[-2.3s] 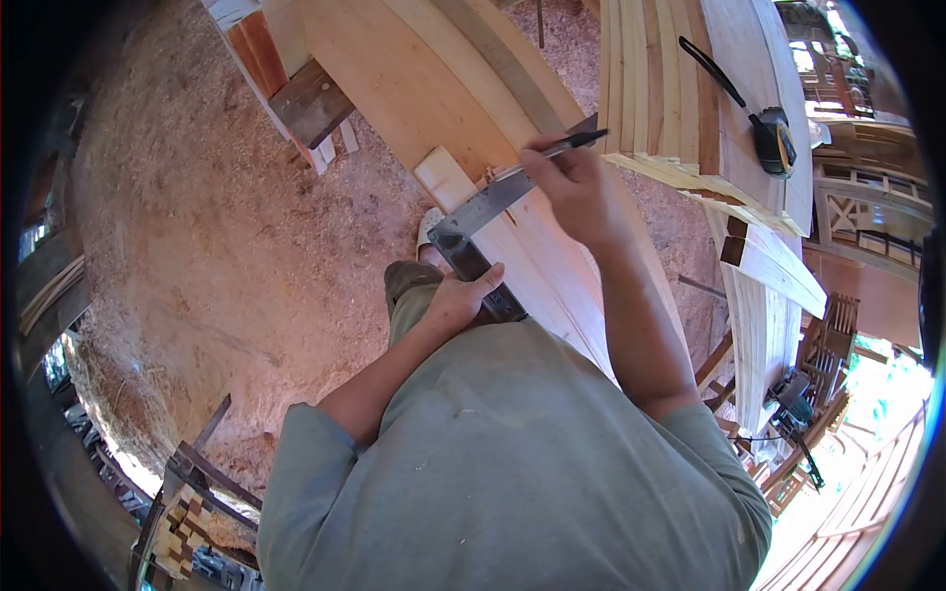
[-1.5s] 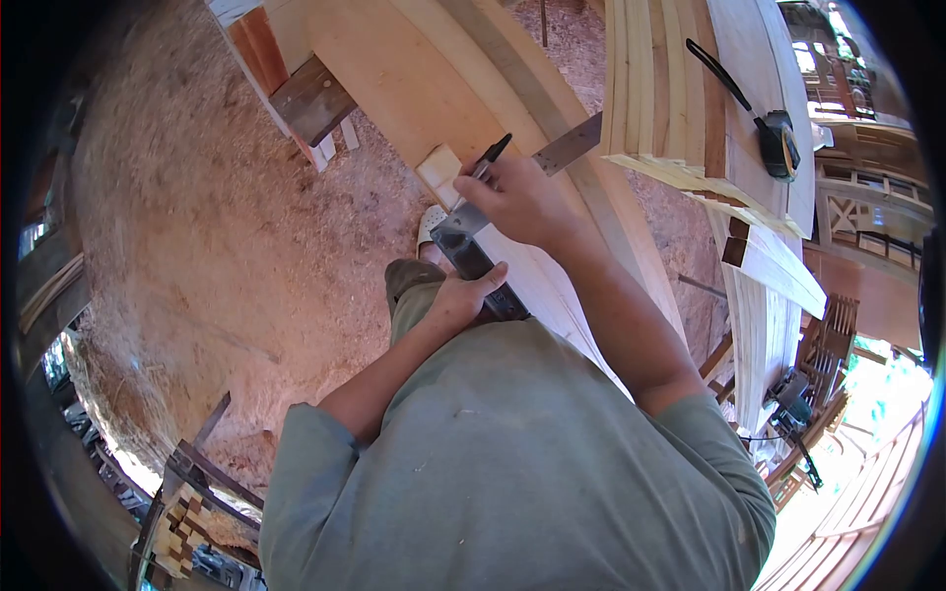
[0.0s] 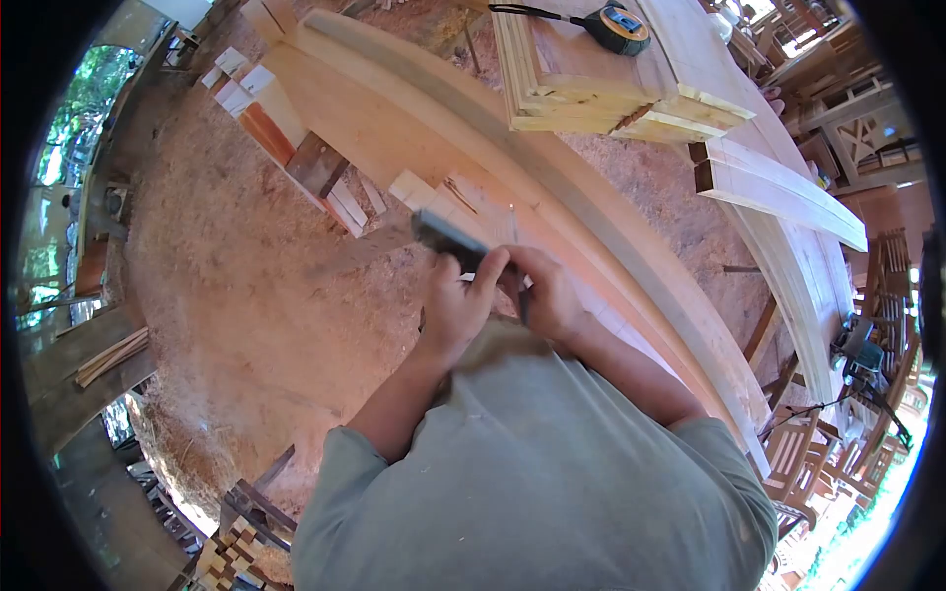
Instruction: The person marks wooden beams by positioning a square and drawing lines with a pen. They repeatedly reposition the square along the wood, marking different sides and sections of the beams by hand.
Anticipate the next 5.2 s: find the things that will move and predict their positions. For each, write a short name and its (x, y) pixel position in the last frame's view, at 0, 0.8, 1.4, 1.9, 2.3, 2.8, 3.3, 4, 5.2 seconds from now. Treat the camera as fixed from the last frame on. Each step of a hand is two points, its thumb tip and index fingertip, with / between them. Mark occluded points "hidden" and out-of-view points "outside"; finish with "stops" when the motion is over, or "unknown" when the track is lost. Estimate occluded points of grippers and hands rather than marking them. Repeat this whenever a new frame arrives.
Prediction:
metal try square with dark handle: (436, 236) (471, 229) (472, 229) (475, 227) (474, 226) (475, 227) (474, 229) (475, 241) (473, 239)
pen with black cap: (519, 273) (579, 238) (583, 239) (581, 243) (582, 244) (583, 243) (577, 199) (493, 163) (489, 163)
left hand: (498, 256)/(482, 263) (558, 235)/(560, 224) (552, 259)/(550, 248) (552, 256)/(554, 239) (552, 255)/(554, 239) (553, 254)/(556, 235) (565, 258)/(554, 243) (570, 263)/(574, 237) (572, 259)/(572, 238)
right hand: (499, 280)/(496, 257) (566, 231)/(565, 223) (565, 229)/(569, 228) (563, 228)/(567, 229) (563, 227)/(567, 227) (563, 227)/(568, 227) (557, 183)/(551, 181) (472, 175)/(479, 181) (467, 175)/(477, 180)

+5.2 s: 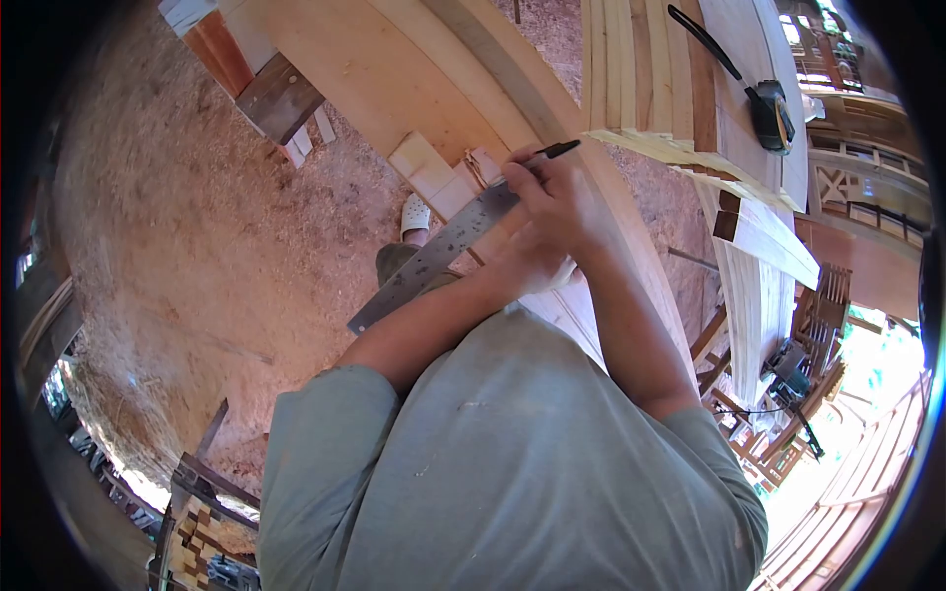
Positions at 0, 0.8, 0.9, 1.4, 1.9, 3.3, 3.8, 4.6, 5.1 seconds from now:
pen with black cap: (538, 158) (512, 152) (527, 143) (532, 136) (528, 138) (525, 153) (499, 171) (516, 155) (535, 141)
left hand: (583, 268)/(585, 244) (584, 257)/(593, 228) (580, 268)/(583, 240) (578, 269)/(567, 251) (577, 269)/(573, 254) (580, 271)/(588, 240) (590, 266)/(596, 224) (580, 270)/(588, 232) (583, 268)/(569, 252)
right hand: (510, 168)/(512, 170) (490, 171)/(494, 170) (502, 161)/(504, 159) (509, 154)/(512, 153) (510, 157)/(516, 151) (501, 167)/(505, 165) (482, 186)/(488, 183) (490, 176)/(495, 172) (521, 151)/(525, 146)

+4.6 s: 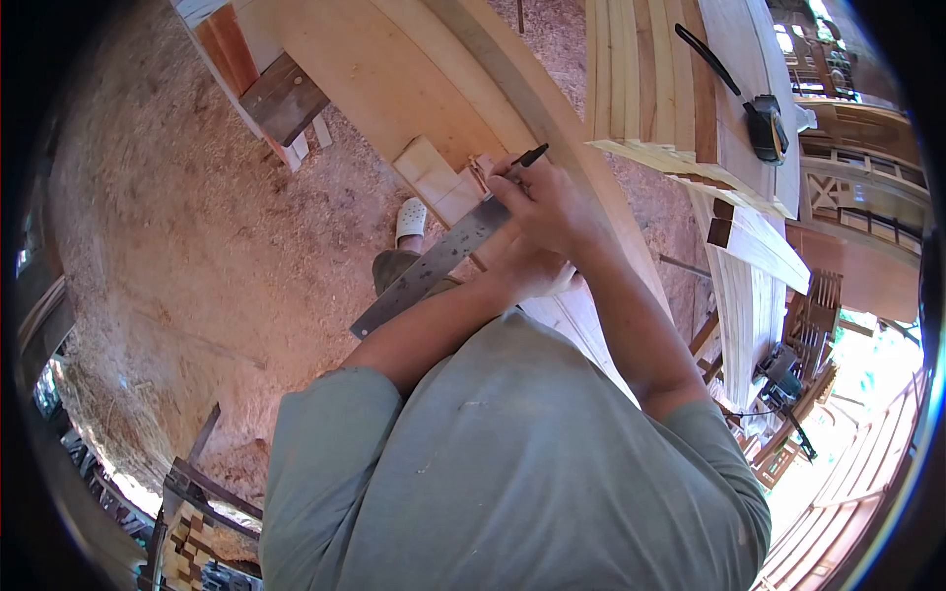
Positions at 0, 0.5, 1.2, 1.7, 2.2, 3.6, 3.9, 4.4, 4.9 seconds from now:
metal try square with dark handle: (473, 229) (478, 225) (490, 211) (476, 211) (469, 197) stops
pen with black cap: (520, 163) (539, 149) (596, 265) (600, 262) (593, 258) (591, 259) (590, 259) (589, 258) (607, 274)
left hand: (579, 275)/(586, 239) (582, 274)/(568, 258) (571, 266)/(571, 249) (574, 261)/(556, 246) (563, 254)/(562, 240) (560, 260)/(555, 246) (559, 260)/(555, 248) (559, 259)/(554, 246) (566, 256)/(572, 240)
right hand: (496, 182)/(500, 179) (526, 159)/(528, 154) (590, 237)/(599, 221) (585, 250)/(590, 244) (581, 238)/(585, 234) (584, 237)/(585, 235) (583, 238)/(585, 236) (583, 237)/(585, 235) (607, 237)/(614, 223)

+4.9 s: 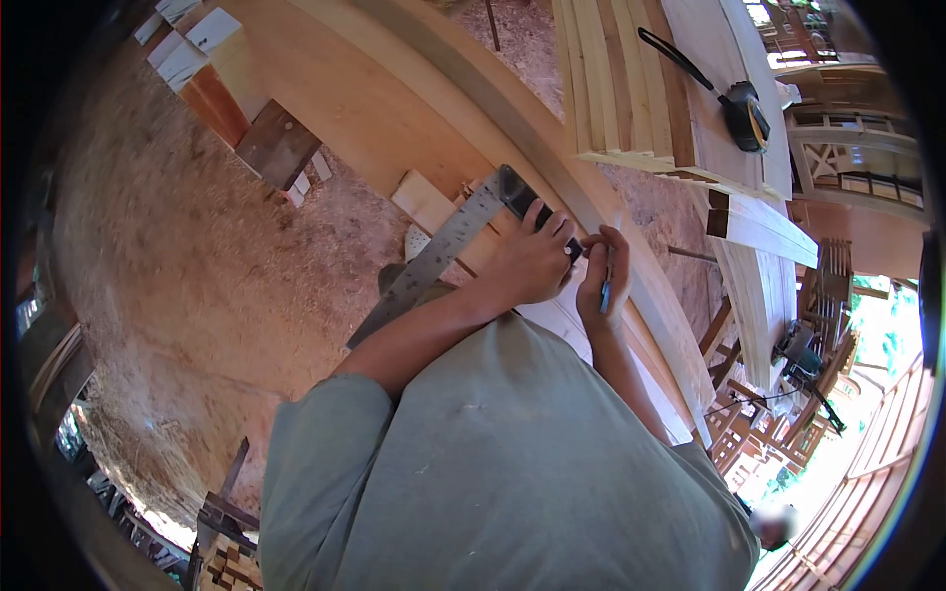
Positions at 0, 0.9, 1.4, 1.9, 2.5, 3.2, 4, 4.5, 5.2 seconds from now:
metal try square with dark handle: (466, 222) (459, 240) (466, 236) (471, 230) (506, 186) (675, 301) (692, 374) (694, 390) (681, 380)
pen with black cap: (608, 281) (494, 159) (512, 145) (510, 132) (424, 194) (635, 425) (649, 422) (656, 430) (665, 422)
left hand: (566, 267)/(571, 251) (570, 268)/(567, 250) (571, 271)/(559, 266) (570, 272)/(562, 260) (572, 271)/(562, 249) (701, 332)/(672, 332) (650, 374)/(644, 354) (601, 392)/(615, 364) (617, 384)/(639, 367)
right hand: (604, 245)/(609, 230) (471, 175)/(478, 181) (483, 166)/(492, 167) (482, 151)/(492, 155) (432, 209)/(445, 204) (642, 409)/(644, 400) (645, 413)/(648, 412) (657, 423)/(668, 428) (659, 421)/(671, 417)

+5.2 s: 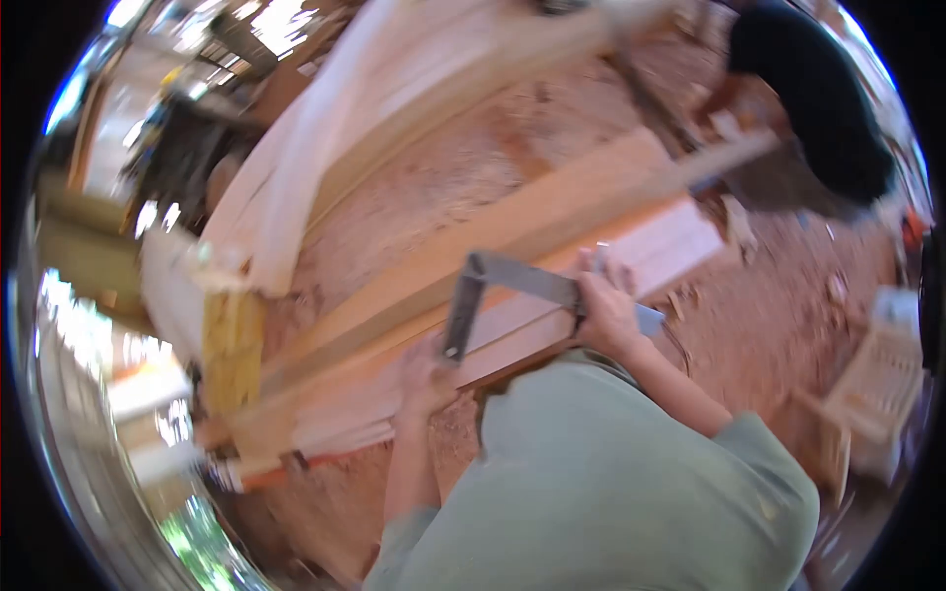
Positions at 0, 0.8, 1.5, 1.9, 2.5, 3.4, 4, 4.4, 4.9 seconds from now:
metal try square with dark handle: (495, 272) (570, 192) (620, 135) (627, 151) (652, 100) (454, 271) (323, 441) (319, 425) (324, 428)
pen with black cap: (587, 295) (652, 225) (690, 182) (700, 213) (719, 174) (549, 230) (303, 412) (284, 418) (278, 427)
long pale wooden beam with tenon: (517, 346) (517, 346) (517, 346) (453, 361) (443, 369) (349, 418) stops
pale wooden beam with notched end: (510, 315) (434, 326) (445, 307) (438, 332) (443, 337) (335, 423) stops
left hand: (454, 373)/(447, 340) (476, 358)/(454, 341) (448, 352)/(418, 346) (455, 383)/(414, 374) (449, 381)/(425, 377) (428, 411)/(420, 377) (351, 447)/(354, 445) (335, 427)/(336, 427) (333, 430)/(335, 430)
right hand: (577, 307)/(581, 283) (632, 225)/(643, 196) (673, 190)/(693, 177) (683, 214)/(699, 197) (709, 180)/(720, 160) (536, 258)/(524, 229) (294, 425)/(304, 407) (280, 430)/(291, 410) (287, 436)/(288, 434)

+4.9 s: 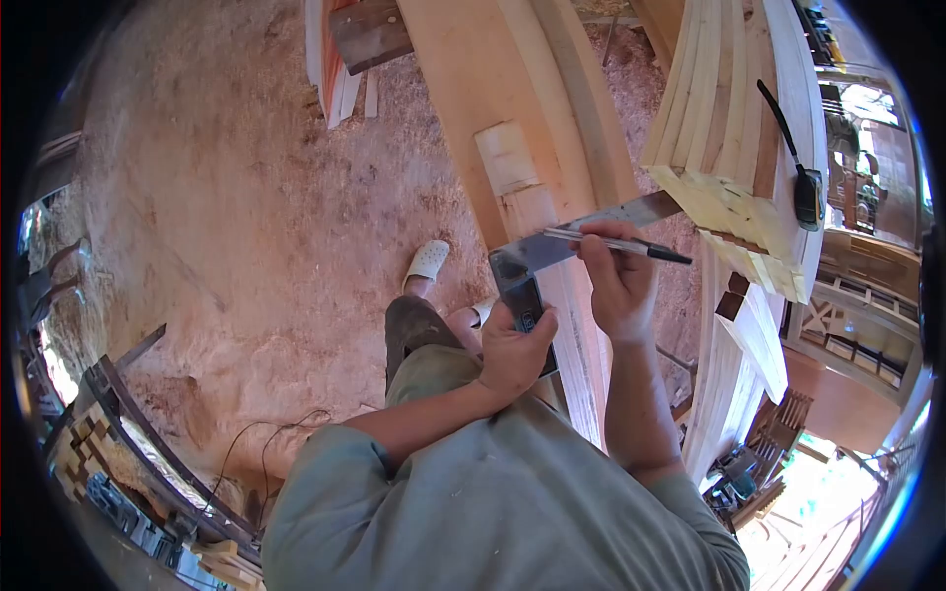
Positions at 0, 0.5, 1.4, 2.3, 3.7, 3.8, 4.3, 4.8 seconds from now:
metal try square with dark handle: (532, 254) (532, 256) (533, 256) (533, 252) (482, 126) (495, 127) (477, 140) (485, 144)
pen with black cap: (621, 245) (605, 218) (610, 213) (586, 196) (594, 489) (591, 490) (594, 489) (605, 484)
pale wooden beam with notched end: (581, 355) (581, 355) (581, 355) (581, 355) (525, 341) (525, 342) (531, 327) (552, 327)
left hand: (553, 314)/(546, 311) (553, 311)/(551, 312) (554, 313)/(551, 312) (553, 314)/(546, 303) (483, 197)/(498, 180) (490, 200)/(499, 182) (484, 200)/(491, 185) (510, 202)/(500, 179)
right hand: (588, 238)/(582, 230) (572, 217)/(566, 221) (576, 214)/(570, 218) (565, 200)/(574, 198) (576, 489)/(601, 476) (572, 489)/(601, 477) (558, 490)/(594, 478) (571, 480)/(604, 476)

